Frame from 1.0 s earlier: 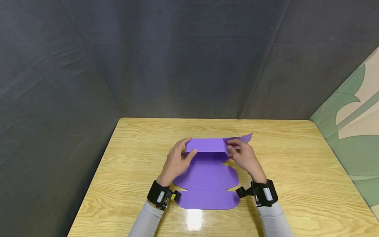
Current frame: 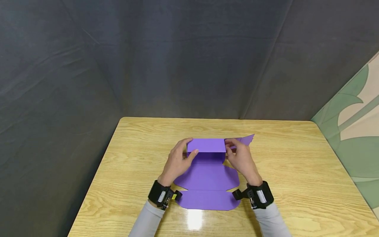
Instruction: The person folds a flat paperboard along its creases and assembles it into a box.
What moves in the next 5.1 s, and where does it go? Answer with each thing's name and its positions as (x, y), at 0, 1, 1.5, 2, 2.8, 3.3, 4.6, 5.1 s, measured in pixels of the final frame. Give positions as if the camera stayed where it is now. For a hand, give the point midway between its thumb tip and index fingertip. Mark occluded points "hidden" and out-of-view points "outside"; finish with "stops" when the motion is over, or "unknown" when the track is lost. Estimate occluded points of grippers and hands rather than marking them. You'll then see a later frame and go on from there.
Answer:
right hand: (230, 146) (234, 144) (235, 144) (239, 145) (238, 145) (235, 146) (231, 155) (228, 153)

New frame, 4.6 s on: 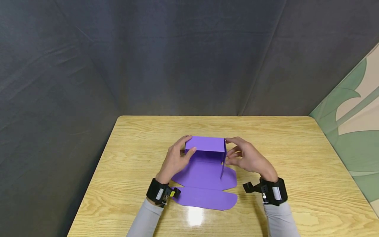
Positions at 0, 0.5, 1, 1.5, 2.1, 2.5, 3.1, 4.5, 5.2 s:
right hand: (230, 152) (226, 150) (224, 149) (223, 148) (222, 148) (221, 147) (223, 147) (225, 146) (227, 145)

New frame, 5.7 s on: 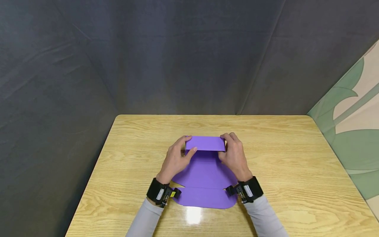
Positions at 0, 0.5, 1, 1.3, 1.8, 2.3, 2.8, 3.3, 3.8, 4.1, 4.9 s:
purple paperboard box: (205, 165) (205, 165) (205, 165) (206, 165) (206, 165) (205, 159) (202, 149) (200, 142) (198, 135) (197, 132) (199, 127)
left hand: (199, 143) (199, 143) (197, 143) (198, 145) (196, 145) (191, 141) (184, 138) (179, 135) (175, 134) (174, 134) (178, 135)
right hand: (226, 144) (227, 145) (226, 144) (226, 142) (226, 139) (233, 136) (236, 135) (237, 134) (235, 136) (228, 144) (229, 153)

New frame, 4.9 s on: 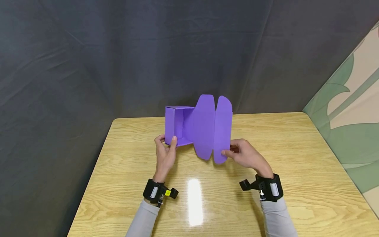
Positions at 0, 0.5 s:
left hand: (175, 136) (183, 138)
right hand: (226, 152) (235, 140)

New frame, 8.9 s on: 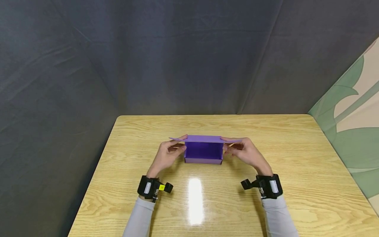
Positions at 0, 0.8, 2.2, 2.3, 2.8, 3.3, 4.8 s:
left hand: (191, 143) (190, 151) (190, 143) (190, 142) (193, 143) (194, 146) (194, 146)

